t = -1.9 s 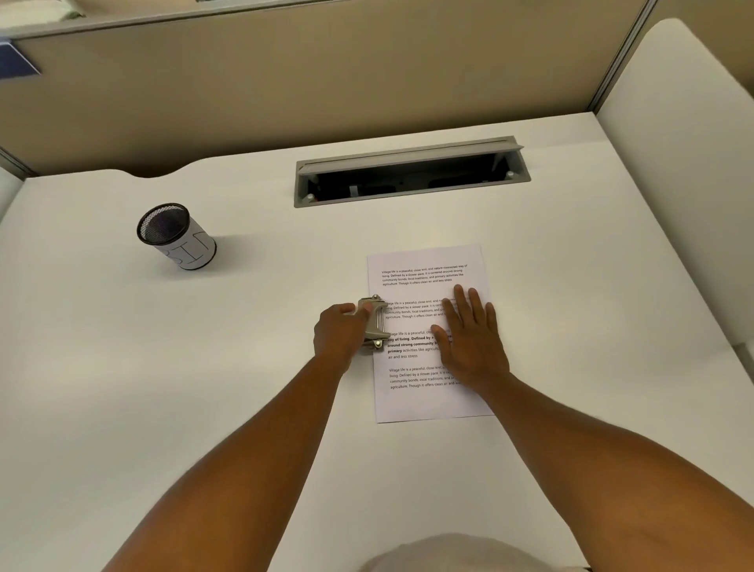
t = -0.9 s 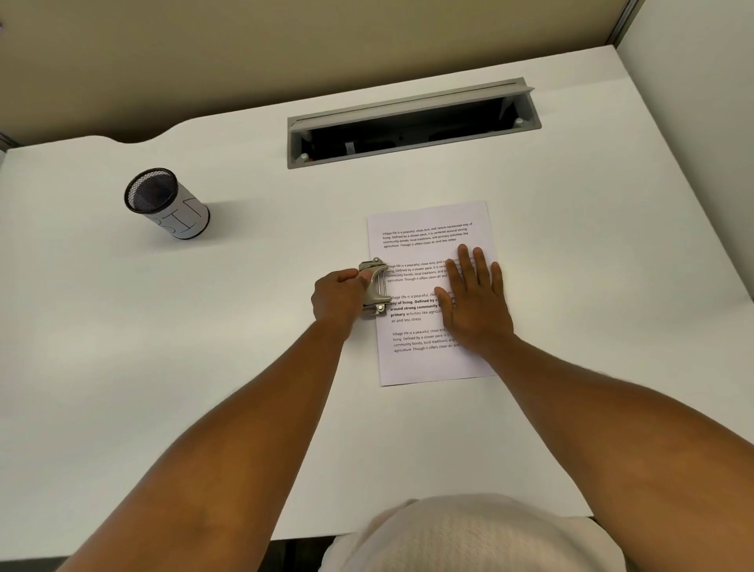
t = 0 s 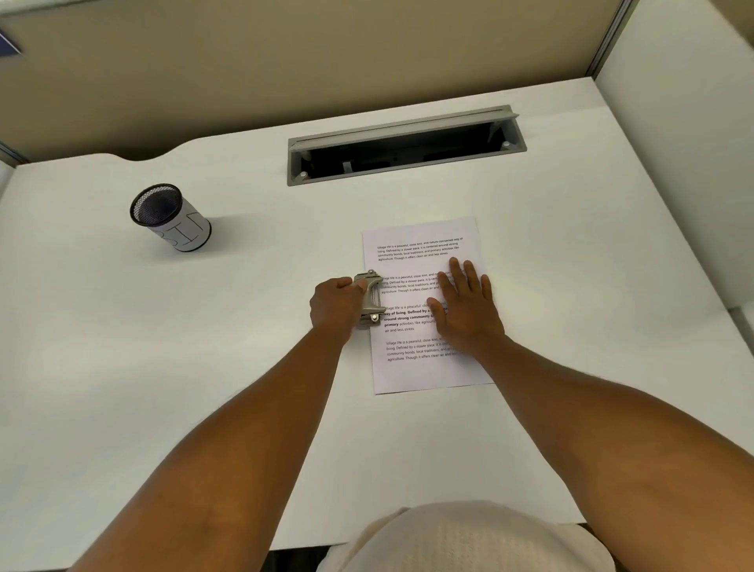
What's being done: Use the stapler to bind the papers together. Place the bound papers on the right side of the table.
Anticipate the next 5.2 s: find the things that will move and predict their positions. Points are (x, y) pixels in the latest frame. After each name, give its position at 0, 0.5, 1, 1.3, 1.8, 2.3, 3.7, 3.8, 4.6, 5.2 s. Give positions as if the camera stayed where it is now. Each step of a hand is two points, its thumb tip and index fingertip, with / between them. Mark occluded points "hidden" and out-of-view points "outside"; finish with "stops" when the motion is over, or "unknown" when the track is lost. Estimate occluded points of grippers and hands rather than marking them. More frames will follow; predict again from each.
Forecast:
printed paper sheets: (425, 304) (425, 304) (425, 304) (425, 304) (442, 305) (461, 296) (487, 252) (486, 254) (526, 245) (569, 227)
left hand: (361, 281)/(359, 287) (365, 280)/(361, 290) (377, 305)/(340, 318) (394, 329)/(355, 333) (411, 337)/(399, 342) (432, 325)/(426, 312) (422, 229)/(426, 238) (424, 224)/(428, 233) (470, 234)/(464, 230) (524, 212)/(525, 210)
right hand: (433, 299)/(443, 272) (442, 302)/(451, 278) (452, 314)/(461, 292) (455, 326)/(465, 302) (471, 332)/(480, 309) (493, 318)/(506, 303) (557, 264)/(556, 257) (552, 269)/(553, 260) (612, 250)/(595, 237) (654, 228)/(641, 213)

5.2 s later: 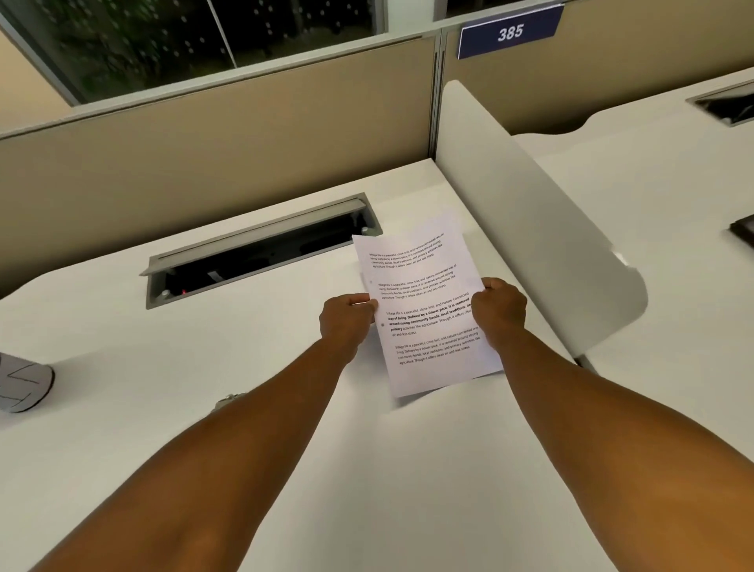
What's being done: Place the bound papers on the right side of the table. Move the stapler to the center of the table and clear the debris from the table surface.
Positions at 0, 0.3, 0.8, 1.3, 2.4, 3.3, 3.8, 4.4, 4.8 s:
printed paper sheets: (425, 303) (442, 294) (443, 292) (441, 293) (456, 283) stops
grey metal hole punch (stapler): (229, 402) (229, 402) (229, 402) (229, 402) (229, 402) (229, 402) (229, 402) (236, 426) (237, 427)
left hand: (373, 302)/(373, 301) (393, 288)/(392, 287) (402, 292)/(392, 288) (419, 312)/(394, 282) (357, 319)/(333, 291) (214, 394)/(192, 366) (213, 414)/(197, 399) (214, 409)/(219, 426) (211, 414)/(220, 432)
right hand: (488, 298)/(479, 282) (508, 278)/(499, 264) (501, 275)/(504, 262) (487, 281)/(491, 269) (418, 296)/(426, 279) (305, 373)/(324, 333) (291, 402)/(311, 366) (291, 414)/(304, 378) (292, 419)/(305, 383)

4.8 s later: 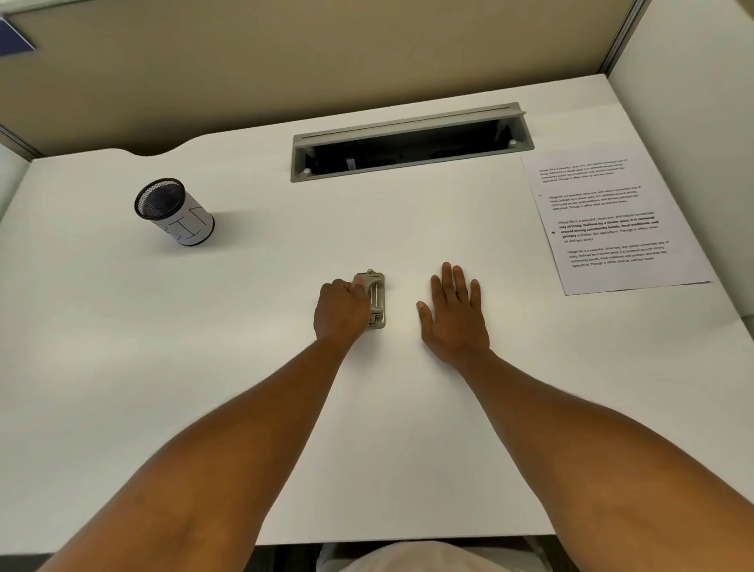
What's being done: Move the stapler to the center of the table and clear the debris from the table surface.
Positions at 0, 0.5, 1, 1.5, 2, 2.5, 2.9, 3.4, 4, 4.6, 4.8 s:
grey metal hole punch (stapler): (369, 300) (345, 294) (277, 293) (221, 310) (208, 315) stops
left hand: (354, 281)/(355, 300) (321, 275)/(325, 292) (252, 275)/(253, 287) (194, 294)/(195, 306) (181, 298)/(185, 311) (194, 293)/(175, 297) (274, 298)/(268, 292) (348, 314)/(347, 313) (373, 325)/(362, 311) (373, 314)/(371, 315) (371, 313)/(373, 316)
right hand: (425, 302)/(438, 276) (414, 302)/(427, 276) (402, 299)/(416, 273) (400, 296)/(415, 271) (399, 297)/(416, 271) (400, 296)/(411, 271) (386, 290)/(385, 278) (377, 279)/(375, 279) (382, 274)/(377, 278) (389, 287)/(383, 281) (390, 289)/(382, 284)

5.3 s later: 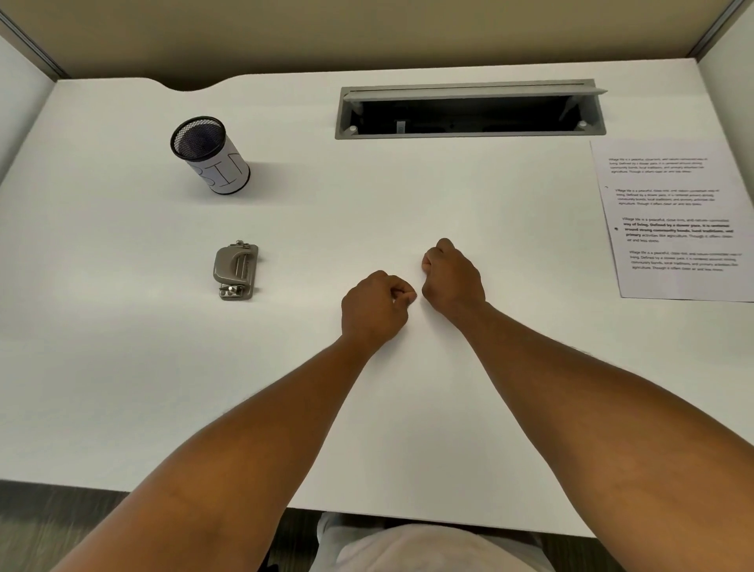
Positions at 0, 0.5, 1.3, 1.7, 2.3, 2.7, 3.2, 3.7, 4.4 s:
left hand: (405, 293)/(409, 298) (418, 293)/(412, 294) (423, 293)/(411, 292) (417, 288)/(414, 291) (411, 295)/(415, 295) (392, 291)/(397, 287) (409, 288)/(409, 293) (402, 288)/(410, 289) (413, 285)/(410, 286)
right hand: (439, 273)/(431, 271) (440, 279)/(436, 277) (440, 280)/(436, 280) (442, 280)/(436, 280) (443, 283)/(436, 282) (445, 287)/(437, 284) (442, 289)/(434, 290) stops

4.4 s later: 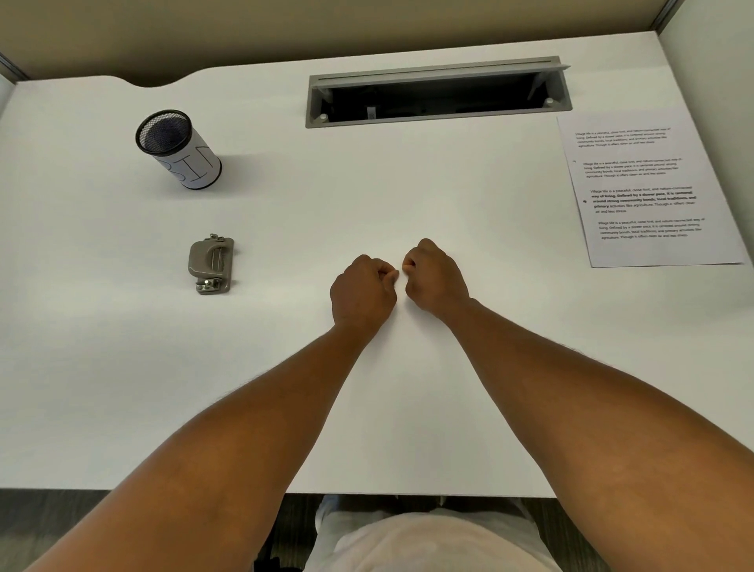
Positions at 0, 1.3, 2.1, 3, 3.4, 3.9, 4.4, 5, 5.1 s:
left hand: (389, 268)/(386, 269) (352, 279)/(359, 273) (357, 279)/(365, 278) (375, 274)/(389, 278) (391, 274)/(390, 277) (386, 275)/(387, 281) (363, 277)/(367, 278) (380, 277)/(379, 282) (381, 276)/(382, 282)
right hand: (418, 273)/(411, 273) (401, 270)/(398, 274) (415, 279)/(409, 267) (423, 271)/(413, 269) stops

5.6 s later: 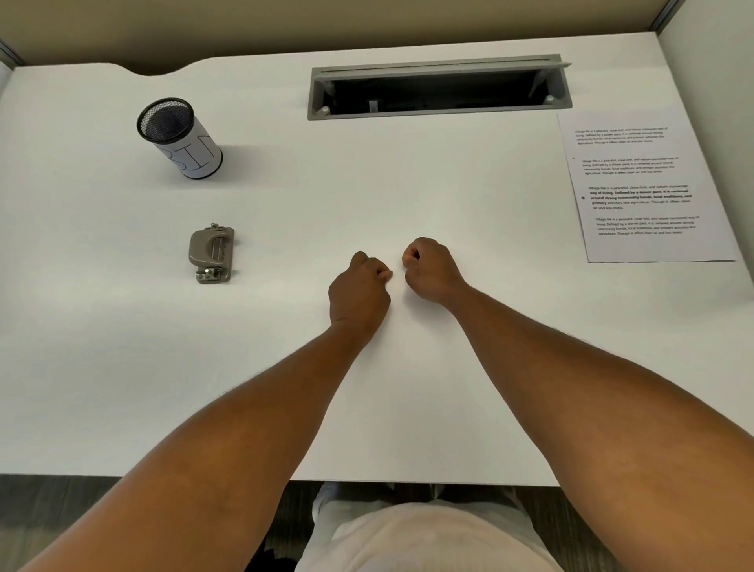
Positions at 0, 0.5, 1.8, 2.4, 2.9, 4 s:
left hand: (378, 270)/(381, 275) (372, 285)/(380, 272) (265, 217)/(269, 210) (165, 135)/(174, 139) (146, 100)/(144, 105) (132, 105)/(139, 107)
right hand: (421, 268)/(410, 267) (419, 269)/(409, 266) (323, 216)/(313, 216) (206, 131)/(199, 137) (165, 102)/(159, 111) (156, 109)/(158, 108)

